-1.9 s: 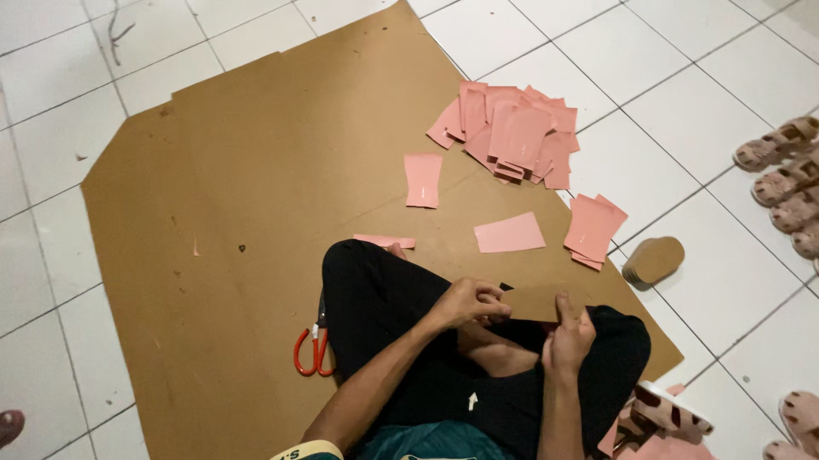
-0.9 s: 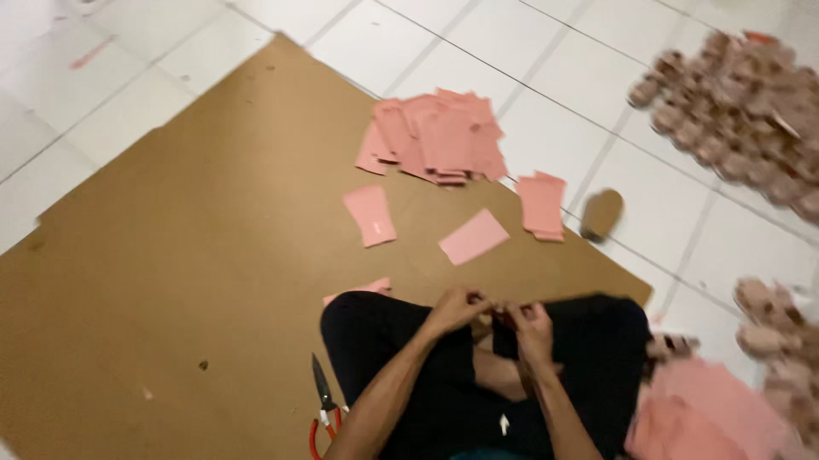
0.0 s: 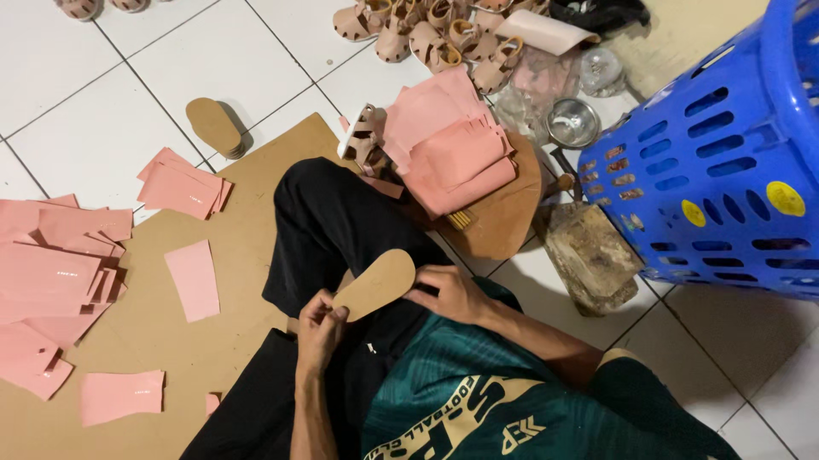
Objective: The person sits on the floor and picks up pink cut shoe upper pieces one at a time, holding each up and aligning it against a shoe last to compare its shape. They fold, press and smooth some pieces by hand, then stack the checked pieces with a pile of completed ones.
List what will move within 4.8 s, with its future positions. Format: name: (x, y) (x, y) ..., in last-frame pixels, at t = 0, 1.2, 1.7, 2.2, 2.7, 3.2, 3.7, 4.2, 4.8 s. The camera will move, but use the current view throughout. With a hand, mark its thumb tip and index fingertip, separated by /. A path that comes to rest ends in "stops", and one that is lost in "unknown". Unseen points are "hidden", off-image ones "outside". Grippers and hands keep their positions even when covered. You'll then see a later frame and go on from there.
brown cardboard insole: (375, 285) (259, 241) (248, 246) (222, 269) (228, 231) (207, 241) (193, 246) (180, 262) (180, 282)
pink cut shoe piece: (193, 280) (193, 280) (193, 280) (193, 280) (193, 280) (180, 271) (181, 285) (179, 300) (167, 291)
left hand: (343, 306)/(337, 315) (247, 290)/(246, 298) (238, 296)/(238, 307) (228, 301)/(237, 298) (167, 309)/(130, 321) (187, 304)/(158, 304) (187, 309)/(171, 305) (201, 324)/(180, 315) (215, 324)/(186, 311)
right hand: (407, 297)/(407, 286) (436, 223)/(461, 182) (468, 154)/(498, 122) (247, 268)/(243, 248) (223, 247)/(223, 247) (209, 243)/(211, 246) (192, 240)/(192, 240) (171, 255)/(171, 248) (174, 281)/(174, 268)

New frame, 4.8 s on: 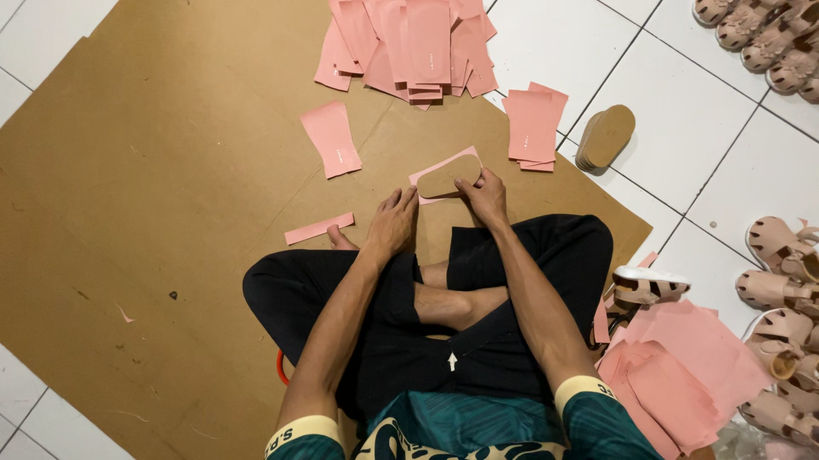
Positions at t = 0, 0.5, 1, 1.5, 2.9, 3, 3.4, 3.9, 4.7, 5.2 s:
brown cardboard insole: (449, 176) (448, 176) (447, 176) (447, 176) (448, 88) (450, 75) (455, 27) (473, 61) outside (467, 4)
pink cut shoe piece: (438, 169) (438, 169) (438, 169) (442, 168) (447, 83) (452, 70) (458, 18) (476, 48) outside outside
left hand: (414, 212)/(420, 184) (415, 211)/(420, 184) (415, 211)/(419, 185) (418, 209)/(423, 187) (408, 144)/(412, 127) (406, 132)/(412, 120) (401, 106)/(413, 90) (419, 138)/(425, 130) (411, 102)/(425, 86) (414, 106)/(423, 89)
right hand: (451, 173)/(460, 166) (452, 173)/(462, 166) (450, 174)/(462, 167) (456, 172)/(472, 162) (464, 143)/(465, 135) (470, 134)/(469, 125) (481, 107)/(480, 94) (549, 10)/outside outside outside

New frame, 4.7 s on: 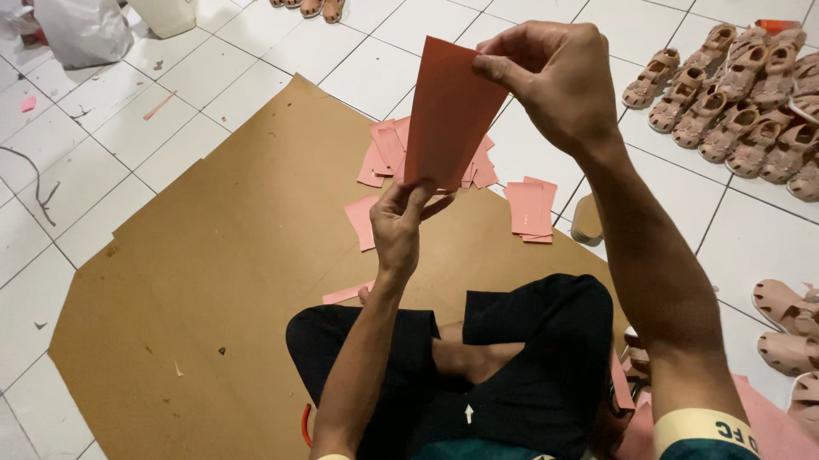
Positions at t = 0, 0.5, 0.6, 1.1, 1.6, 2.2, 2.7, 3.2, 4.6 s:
pink cut shoe piece: (453, 112) (457, 117) (456, 118) (459, 117) (467, 116) (458, 238) (466, 237) (462, 254) (460, 240)
left hand: (425, 184)/(435, 175) (428, 187)/(435, 178) (429, 186)/(435, 178) (430, 188)/(438, 179) (437, 188)/(445, 178) (449, 294)/(429, 261) (452, 281)/(450, 251) (462, 277)/(450, 262) (470, 294)/(456, 267)
right hand: (481, 58)/(484, 53) (486, 64)/(489, 57) (485, 62)/(488, 57) (489, 63)/(492, 57) (496, 60)/(503, 56) (457, 254)/(478, 234) (427, 264)/(446, 233) (506, 222)/(503, 219) (508, 211)/(493, 211)

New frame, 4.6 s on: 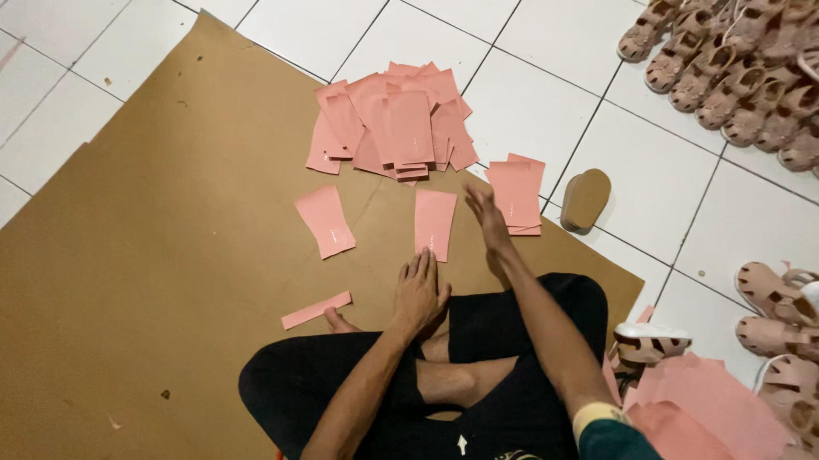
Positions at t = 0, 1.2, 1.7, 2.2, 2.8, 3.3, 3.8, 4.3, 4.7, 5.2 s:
brown cardboard insole: hidden hidden hidden hidden hidden hidden hidden hidden (485, 377) (490, 397)
pink cut shoe piece: (434, 224) (425, 234) (441, 229) (440, 232) (442, 216) (473, 222) (474, 220) (484, 218) (490, 385) (492, 401)
left hand: (448, 284)/(431, 254) (437, 275)/(419, 246) (431, 277)/(429, 246) (436, 265)/(426, 242) (446, 259)/(441, 248) (455, 293)/(456, 274) (463, 308)/(446, 277) (462, 313)/(443, 278) (430, 303)/(442, 288) (470, 361)/(464, 332)
right hand: (491, 195)/(471, 188) (426, 235)/(439, 204) (411, 278)/(425, 235) (458, 212)/(462, 201) (474, 263)/(467, 256) (494, 276)/(479, 268) (492, 295)/(491, 275) (487, 300)/(489, 282) (484, 331)/(500, 338) (487, 341)/(496, 354)

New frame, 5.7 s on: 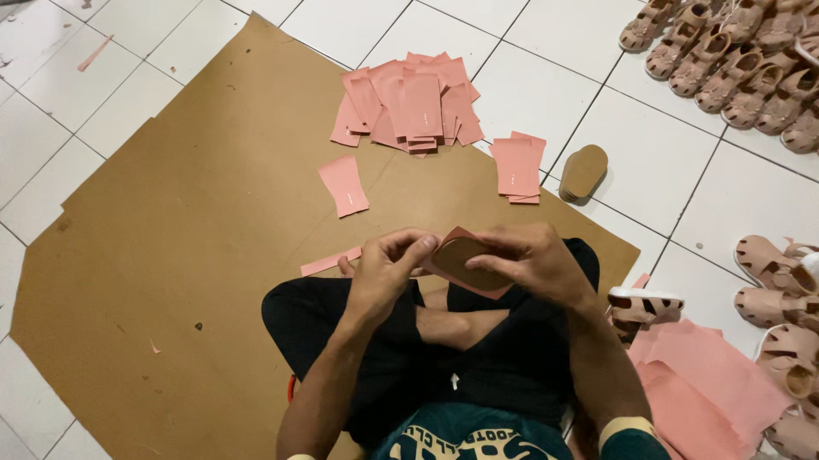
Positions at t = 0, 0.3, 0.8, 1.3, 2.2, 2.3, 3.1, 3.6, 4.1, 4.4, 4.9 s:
pink cut shoe piece: (467, 262) (479, 268) (457, 239) (471, 182) (463, 173) (463, 174) (459, 161) (442, 147) (445, 163) (447, 175) (447, 203)
left hand: (427, 238)/(440, 243) (429, 253)/(436, 255) (421, 243)/(420, 229) (428, 245)/(437, 239) (435, 248)/(442, 240) (435, 247)/(442, 238) (433, 235)/(438, 226) (416, 205)/(423, 198) (419, 211)/(425, 207) (419, 216)/(425, 211) (443, 250)/(437, 217)
right hand: (473, 266)/(464, 232) (473, 269)/(459, 232) (472, 249)/(472, 230) (500, 206)/(513, 174) (469, 185)/(476, 165) (469, 185)/(475, 163) (485, 110)/(485, 111) (457, 98)/(456, 110) (455, 117)/(456, 130) (469, 129)/(469, 135) (410, 246)/(423, 212)

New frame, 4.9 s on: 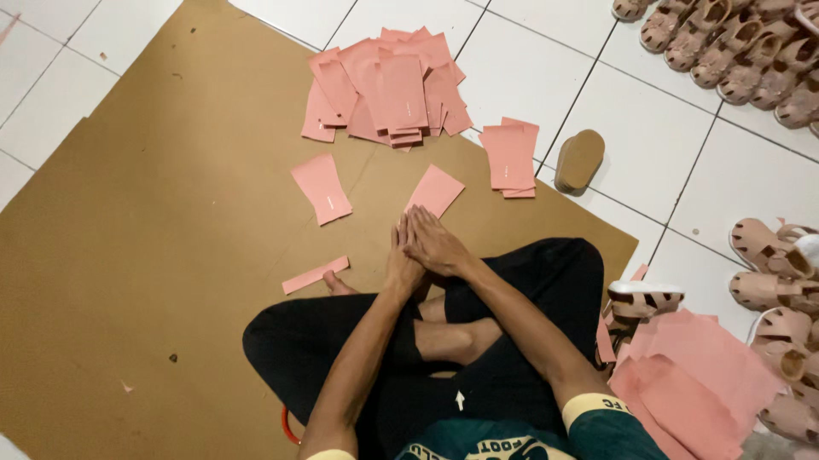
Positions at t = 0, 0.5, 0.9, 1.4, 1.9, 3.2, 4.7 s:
pink cut shoe piece: (434, 194) (425, 210) (431, 212) (371, 117) stops
pink cut shoe piece: (321, 189) (321, 189) (321, 189) (321, 189) (321, 189) (319, 183) (284, 183)
brown cardboard insole: (581, 158) (581, 158) (581, 158) (581, 158) (586, 154) (434, 193) (382, 177)
left hand: (433, 247)/(425, 212) (441, 260)/(416, 225) (424, 225)/(407, 214) (438, 169)/(427, 161) (508, 192)/(503, 188) (343, 205)/(335, 206) (270, 186)/(256, 178)
right hand: (399, 248)/(409, 208) (425, 190)/(441, 165) (450, 220)/(454, 210) (530, 168)/(536, 158) (569, 162)/(599, 158) (425, 193)/(431, 191) (365, 184)/(373, 183)

